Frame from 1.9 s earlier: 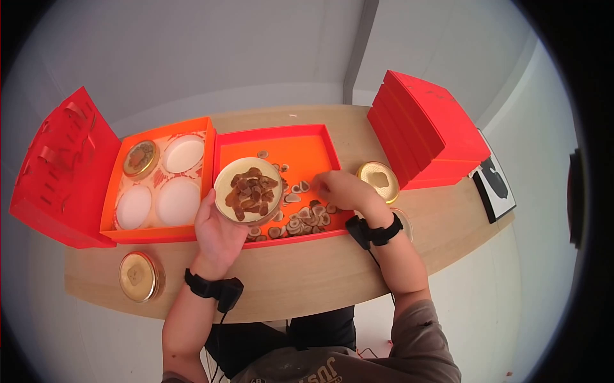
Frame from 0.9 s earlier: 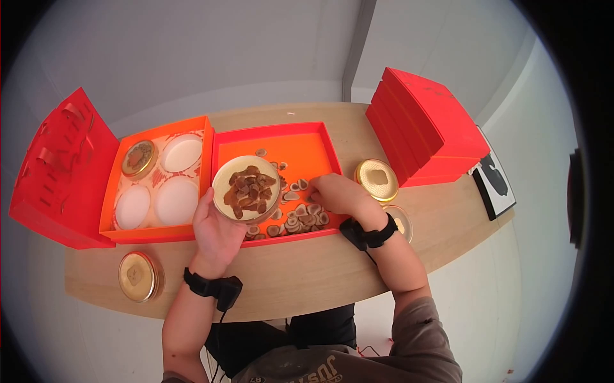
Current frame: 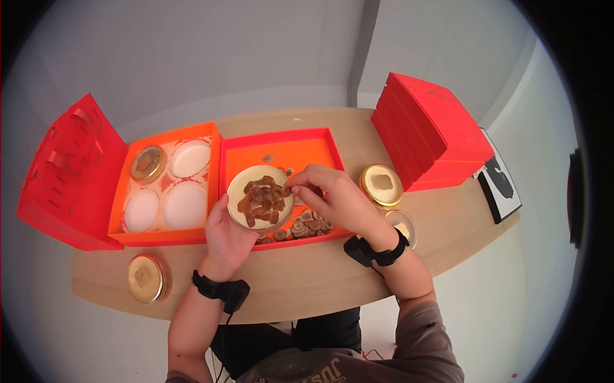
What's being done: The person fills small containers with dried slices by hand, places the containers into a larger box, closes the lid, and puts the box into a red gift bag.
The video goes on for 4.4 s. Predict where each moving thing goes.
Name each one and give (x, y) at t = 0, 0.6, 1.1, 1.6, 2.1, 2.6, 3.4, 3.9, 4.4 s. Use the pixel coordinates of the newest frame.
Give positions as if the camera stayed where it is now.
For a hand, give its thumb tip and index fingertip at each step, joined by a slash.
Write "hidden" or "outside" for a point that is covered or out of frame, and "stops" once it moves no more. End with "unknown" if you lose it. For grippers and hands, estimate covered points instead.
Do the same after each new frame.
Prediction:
round clear container with cream liner: (260, 200) (266, 204) (271, 208) (267, 203) (257, 196) stops
right hand: (300, 190)/(292, 184) (292, 206)/(283, 195) (289, 215)/(274, 204) (301, 199)/(290, 187) (317, 223)/(304, 208) (321, 213)/(316, 208) (319, 220)/(308, 208) (320, 203)/(313, 192) (317, 221)/(315, 212)

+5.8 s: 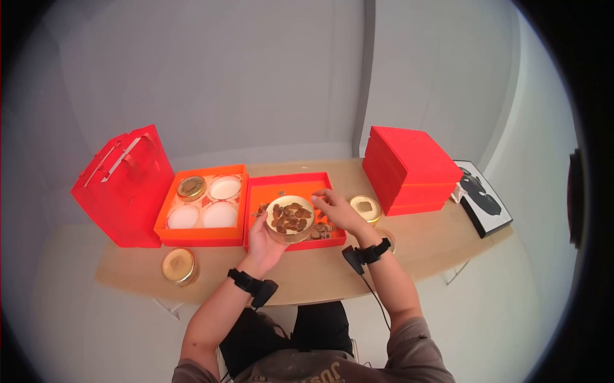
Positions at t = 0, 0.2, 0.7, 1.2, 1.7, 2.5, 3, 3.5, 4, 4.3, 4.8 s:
round clear container with cream liner: (290, 218) (297, 221) (336, 198) (342, 196) (343, 201) stops
small brown dried slice: hidden hidden hidden hidden hidden hidden (304, 214) (308, 196) (336, 185) hidden hidden
left hand: (266, 211)/(285, 205) (273, 214)/(292, 208) (285, 196)/(279, 189) (292, 220)/(292, 200) (294, 223)/(296, 211) (305, 222)/(301, 217) (302, 216)/(303, 215) (304, 195)/(307, 193) (336, 185)/(338, 182) (302, 206)/(302, 195) (297, 219)/(299, 212)
right hand: (314, 196)/(315, 196) (316, 205)/(312, 213) (357, 187)/(348, 190) (362, 185)/(354, 187) (363, 189)/(355, 193) stops

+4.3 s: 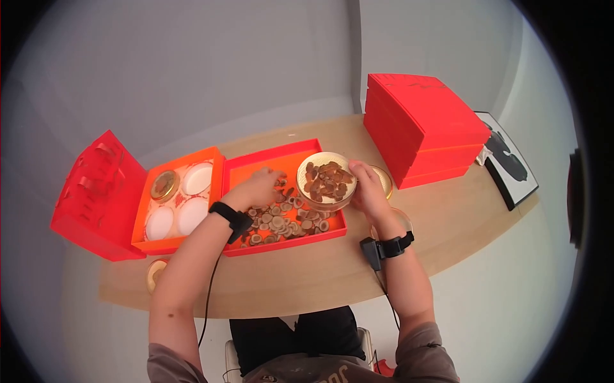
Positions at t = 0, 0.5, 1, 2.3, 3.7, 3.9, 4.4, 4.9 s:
round clear container with cream liner: (327, 181) (326, 182) (325, 182) (325, 185) (301, 153) (300, 151) (295, 155) (282, 172)
small brown dried slice: hidden hidden hidden hidden hidden (266, 179) (261, 176) (254, 164)
left hand: (280, 189)/(281, 174) (277, 206)/(281, 196) (277, 200)/(276, 194) (277, 202)/(280, 191) (263, 180)/(264, 168) (264, 184)/(266, 172) (260, 180)/(264, 177) (248, 163)/(250, 151)
right hand: (352, 163)/(343, 165) (352, 163)/(344, 164) (351, 164)/(343, 165) (349, 165)/(341, 166) (323, 133)/(315, 138) (321, 131)/(313, 136) (315, 133)/(309, 138) (299, 150)/(295, 156)

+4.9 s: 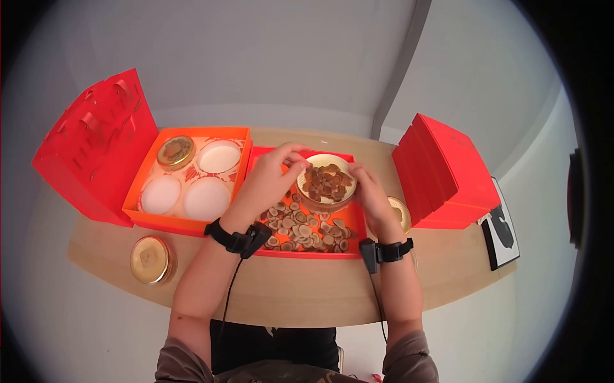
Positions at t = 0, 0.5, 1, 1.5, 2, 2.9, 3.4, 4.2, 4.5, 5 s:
round clear container with cream liner: (326, 182) (342, 173) (342, 174) (339, 175) stops
left hand: (304, 164)/(307, 151) (286, 216)/(292, 195) (283, 215)/(288, 198) (284, 218)/(293, 209) (283, 213)/(288, 202) (285, 212)/(288, 202) (287, 209)/(288, 199) (280, 217)/(276, 218) (281, 220)/(274, 222) (282, 224)/(278, 226)
right hand: (353, 167)/(343, 171) (371, 161)/(359, 161) (372, 161)/(359, 166) (370, 160)/(358, 164) stops

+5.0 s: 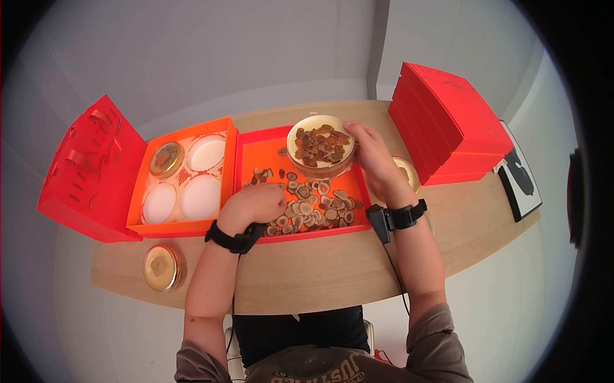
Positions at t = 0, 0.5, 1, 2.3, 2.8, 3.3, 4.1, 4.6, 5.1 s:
round clear container with cream liner: (320, 146) (321, 146) (304, 165) (303, 168) stops
small brown dried slice: hidden (282, 191) (280, 154) hidden hidden hidden hidden hidden hidden
left hand: (279, 207)/(276, 210) (275, 195)/(281, 191) (272, 148)/(274, 144) (273, 163)/(280, 160) (277, 167)/(287, 161) (284, 176)/(302, 168) (286, 175)/(298, 166) (279, 167)/(291, 147) (279, 169)/(289, 150)
right hand: (349, 123)/(339, 130) (349, 123)/(339, 130) (329, 141)/(322, 147) (325, 144)/(317, 151) stops

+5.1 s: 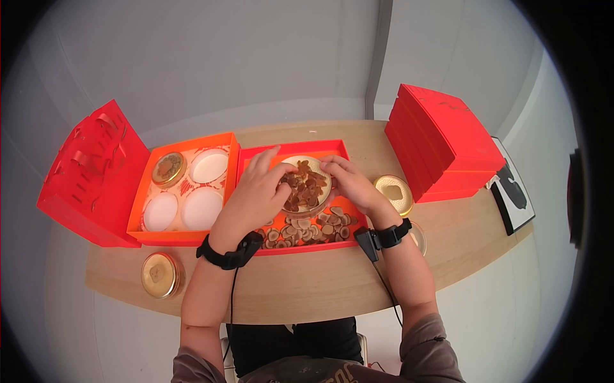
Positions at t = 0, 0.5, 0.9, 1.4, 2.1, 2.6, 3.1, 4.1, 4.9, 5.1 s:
round clear container with cream liner: (302, 186) (301, 187) (301, 186) (301, 186) (300, 185) (300, 186) (300, 188) (303, 179) (280, 177) (261, 169)
left hand: (282, 184)/(291, 167) (288, 189)/(297, 175) (276, 182)/(278, 171) (279, 185)/(288, 176) (279, 182)/(288, 170) (285, 188)/(296, 173) (288, 193)/(300, 174) (262, 168)/(259, 154) (248, 179)/(271, 171) (227, 174)/(252, 165)

